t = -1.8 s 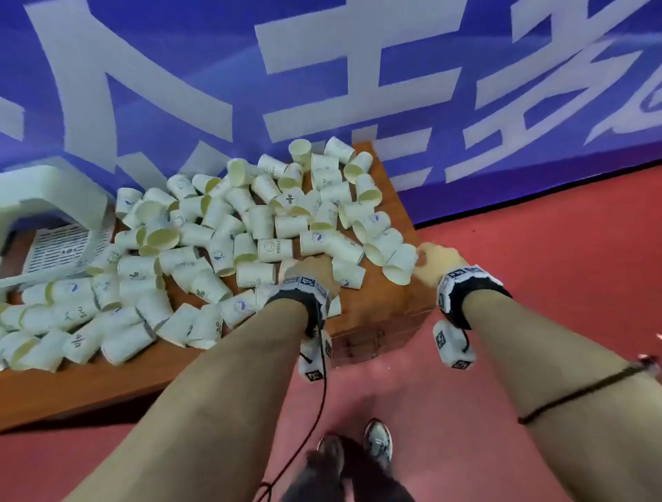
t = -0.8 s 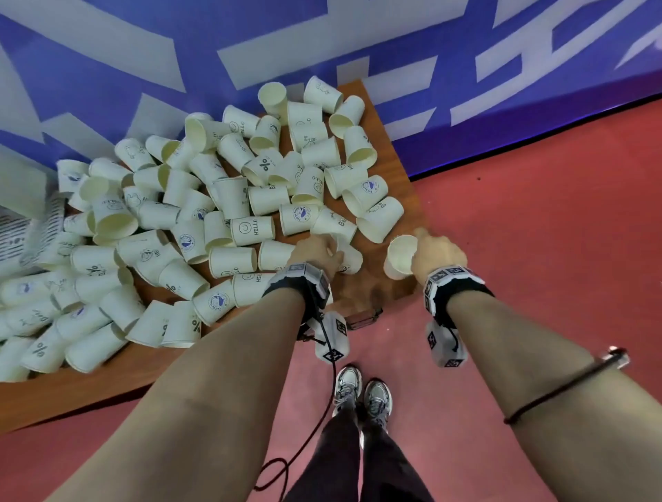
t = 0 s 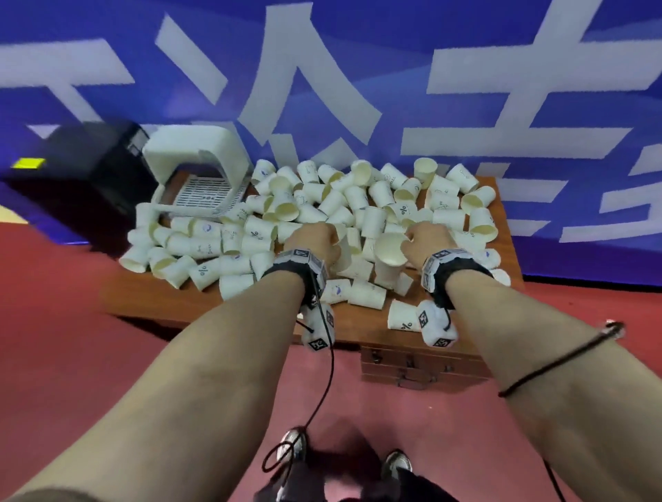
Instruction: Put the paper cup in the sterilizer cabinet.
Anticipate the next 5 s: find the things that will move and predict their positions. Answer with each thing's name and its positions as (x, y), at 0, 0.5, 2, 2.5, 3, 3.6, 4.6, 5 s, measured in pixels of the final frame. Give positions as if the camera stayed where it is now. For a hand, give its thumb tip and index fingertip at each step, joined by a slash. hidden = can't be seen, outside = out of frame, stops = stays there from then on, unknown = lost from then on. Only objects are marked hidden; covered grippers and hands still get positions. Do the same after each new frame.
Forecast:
white paper cup: (340, 252) (174, 231) (185, 191) (180, 189) (171, 190) hidden hidden hidden
white paper cup: (390, 259) (222, 234) (215, 194) (202, 184) (188, 190) stops
left hand: (331, 246)/(327, 247) (161, 231)/(164, 230) (177, 198)/(182, 199) (171, 197)/(180, 189) (149, 196)/(157, 196) (148, 200)/(153, 203) (152, 275)/(161, 267) (165, 271)/(170, 261)
right hand: (408, 243)/(409, 246) (233, 226)/(237, 225) (221, 186)/(224, 185) (205, 178)/(206, 177) (190, 181)/(192, 181) (187, 186)/(186, 190) (188, 276)/(201, 268) (197, 274)/(211, 262)

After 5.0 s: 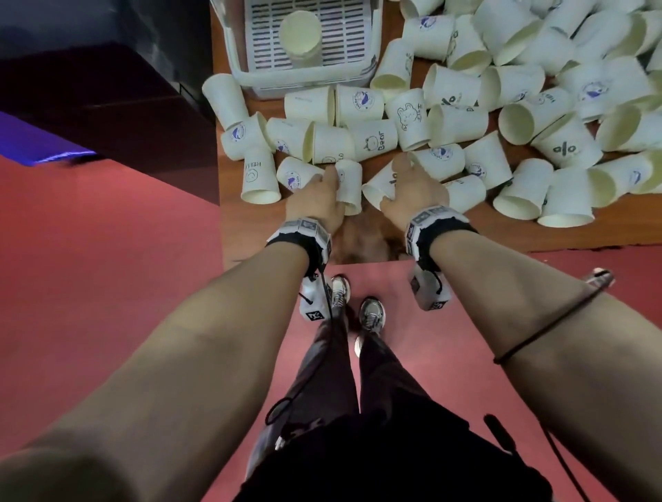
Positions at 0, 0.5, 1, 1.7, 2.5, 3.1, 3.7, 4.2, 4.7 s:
paper cup with blue logo: (349, 186) (349, 161) outside outside (296, 13) (288, 18) hidden hidden hidden
paper cup with percent sign: (381, 186) (396, 154) outside outside outside outside (299, 33) stops
left hand: (335, 199)/(329, 180) (322, 143)/(309, 142) outside outside outside/(262, 1) (245, 30)/(243, 41) (231, 35)/(231, 41) (338, 95)/(331, 100) (387, 180)/(388, 155)
right hand: (386, 194)/(398, 168) (427, 136)/(427, 131) outside outside outside outside outside (502, 84)/(498, 101) (470, 210)/(483, 182)

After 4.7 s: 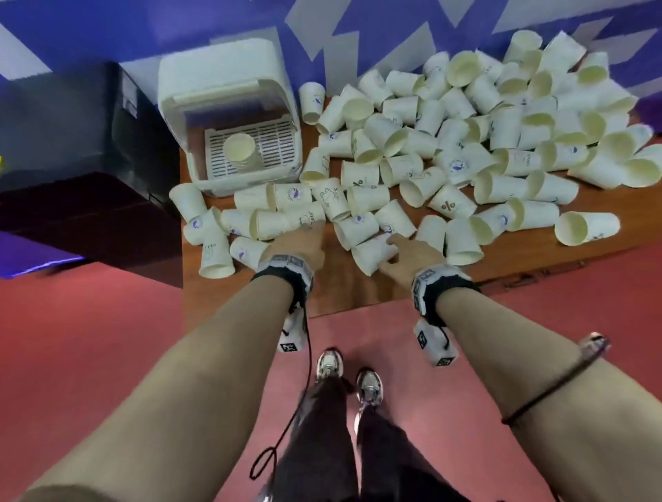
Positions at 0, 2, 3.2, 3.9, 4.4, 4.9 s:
paper cup with blue logo: (357, 230) outside (220, 128) (231, 140) (225, 146) hidden
white paper cup: (374, 254) outside (267, 130) (272, 125) (241, 137) (238, 148)
left hand: (316, 244)/(315, 226) outside (194, 122)/(188, 126) (205, 133)/(203, 137) (195, 151)/(192, 152) (205, 154)/(200, 159)
right hand: (379, 258)/(389, 236) outside (272, 103)/(277, 103) (280, 100)/(287, 104) (253, 115)/(258, 117) (269, 115)/(278, 123)

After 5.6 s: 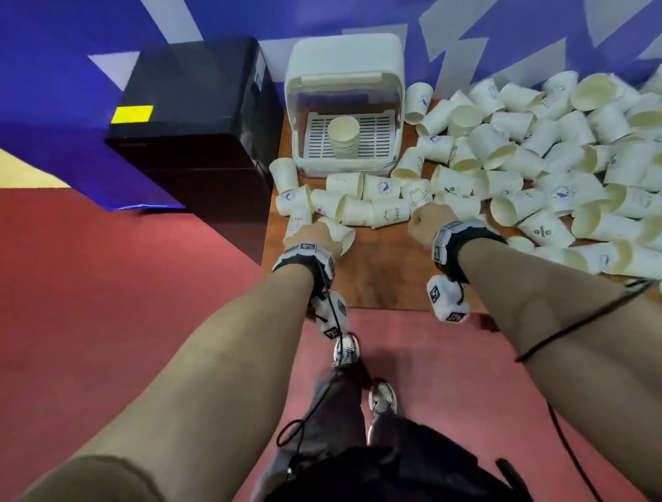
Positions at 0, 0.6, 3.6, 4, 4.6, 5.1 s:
paper cup with blue logo: (337, 235) (337, 235) hidden hidden (324, 58) (338, 112)
paper cup with cartoon print: (390, 212) (384, 214) (428, 75) outside (386, 64) (387, 114)
left hand: (338, 240)/(324, 241) (343, 246)/(325, 254) unknown
right hand: (411, 228)/(414, 228) (381, 224)/(386, 204) (455, 39)/(469, 39) outside (415, 36)/(417, 40) (407, 91)/(413, 88)

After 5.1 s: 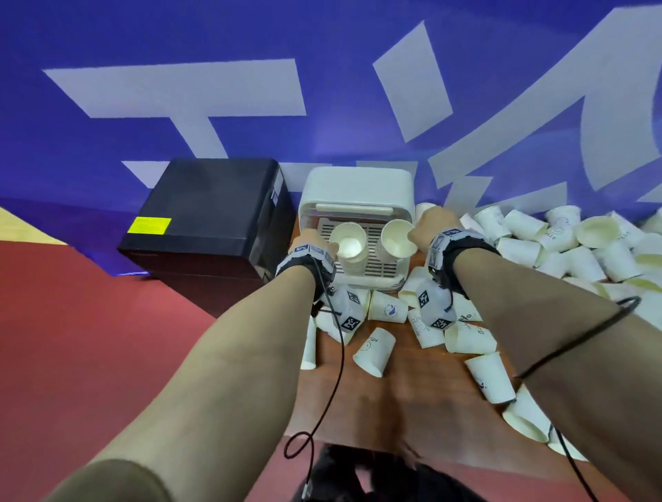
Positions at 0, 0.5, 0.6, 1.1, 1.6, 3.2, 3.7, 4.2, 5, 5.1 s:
paper cup with cartoon print: (396, 241) (398, 237) (381, 231) (353, 249) (353, 249) (353, 249) hidden hidden hidden hidden
paper cup with HELLO print: (308, 348) (308, 348) (308, 348) (308, 348) hidden hidden (352, 238) (353, 245) stops
paper cup with HELLO print: (374, 352) (374, 352) (374, 352) (374, 352) (374, 352) (387, 305) (411, 254) (398, 253) (384, 242) (384, 242)
left hand: (338, 249)/(324, 249) (332, 252)/(328, 248) (326, 253)/(322, 249) (307, 277)/(303, 283) (320, 303)/(313, 313) unknown
right hand: (417, 234)/(423, 232) (418, 228)/(422, 232) (401, 224)/(403, 225) (372, 237)/(377, 241) (391, 284)/(395, 290) (402, 302)/(413, 294) (427, 247)/(432, 243) (418, 246)/(422, 245) (407, 258)/(413, 259) (407, 260)/(415, 260)

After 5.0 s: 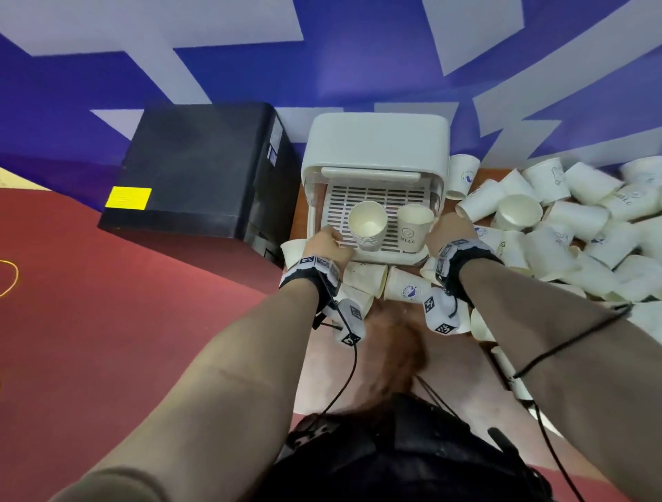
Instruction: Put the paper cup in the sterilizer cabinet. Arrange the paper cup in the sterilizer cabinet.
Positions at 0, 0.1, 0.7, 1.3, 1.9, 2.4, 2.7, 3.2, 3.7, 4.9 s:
paper cup with HELLO print: (367, 223) (367, 222) (368, 223) (350, 201) (347, 198) (352, 187) (346, 185) (339, 177) (336, 174) (336, 182)
paper cup with HELLO print: (414, 227) (414, 227) (414, 227) (414, 227) (414, 227) (414, 227) (414, 227) (414, 227) (414, 227) (402, 210)
left hand: (349, 251)/(342, 242) (355, 245)/(341, 230) (375, 242)/(351, 223) (354, 230)/(336, 210) (362, 237)/(331, 202) (366, 230)/(339, 196) (363, 227)/(335, 195) (350, 228)/(326, 189) (348, 223)/(319, 184) (398, 216)/(404, 192)
right hand: (434, 232)/(441, 232) (434, 236)/(443, 233) (395, 241)/(394, 221) (348, 228)/(363, 205) (353, 243)/(358, 202) (361, 231)/(364, 197) (356, 221)/(364, 193) (346, 212)/(356, 184) (350, 213)/(354, 175) (405, 221)/(406, 193)

